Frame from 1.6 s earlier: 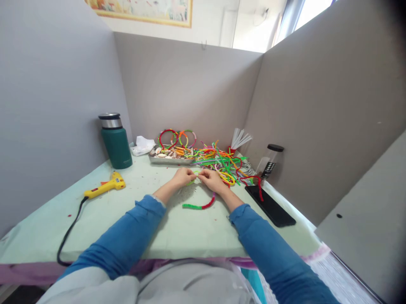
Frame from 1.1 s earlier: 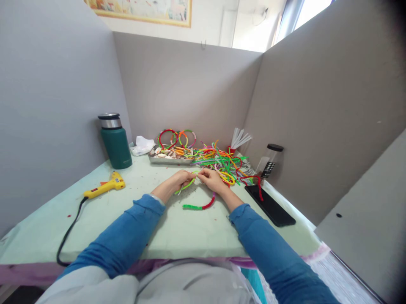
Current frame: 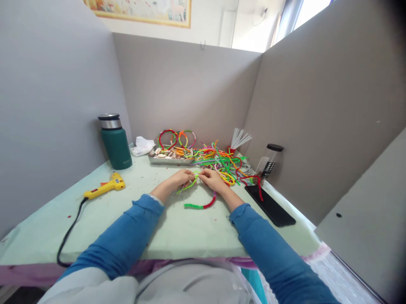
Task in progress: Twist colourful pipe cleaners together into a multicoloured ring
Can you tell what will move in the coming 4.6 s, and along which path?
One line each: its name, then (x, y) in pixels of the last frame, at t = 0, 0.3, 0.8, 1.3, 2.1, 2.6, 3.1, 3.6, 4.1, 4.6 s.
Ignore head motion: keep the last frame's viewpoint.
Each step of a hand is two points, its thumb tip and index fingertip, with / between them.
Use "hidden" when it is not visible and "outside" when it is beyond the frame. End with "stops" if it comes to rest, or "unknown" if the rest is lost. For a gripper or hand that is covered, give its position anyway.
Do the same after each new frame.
lime green pipe cleaner: (191, 183) (192, 183) (191, 181) (190, 179) (189, 172) (190, 172) (195, 175) stops

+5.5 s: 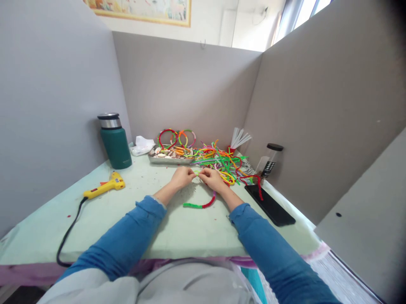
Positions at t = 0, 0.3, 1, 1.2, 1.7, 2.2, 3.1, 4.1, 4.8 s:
right hand: (200, 176)/(200, 178) (200, 176)/(200, 178) (200, 175)/(200, 177) (200, 176)/(200, 178) (200, 176)/(200, 178) (200, 176)/(200, 178) (201, 176)/(201, 178) (201, 175)/(201, 177) (204, 167)/(200, 173)

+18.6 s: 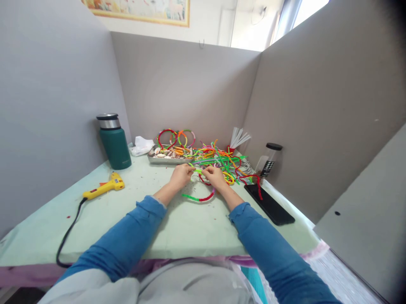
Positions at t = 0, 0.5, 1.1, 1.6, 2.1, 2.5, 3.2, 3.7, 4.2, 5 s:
left hand: (193, 171)/(196, 169) (192, 172)/(194, 174) (193, 173)/(192, 177) (194, 174)/(196, 176) (193, 174)/(194, 174) (195, 173)/(193, 174) (192, 172)/(192, 174) (192, 172)/(195, 168) (192, 171)/(194, 171) (194, 173)/(193, 172)

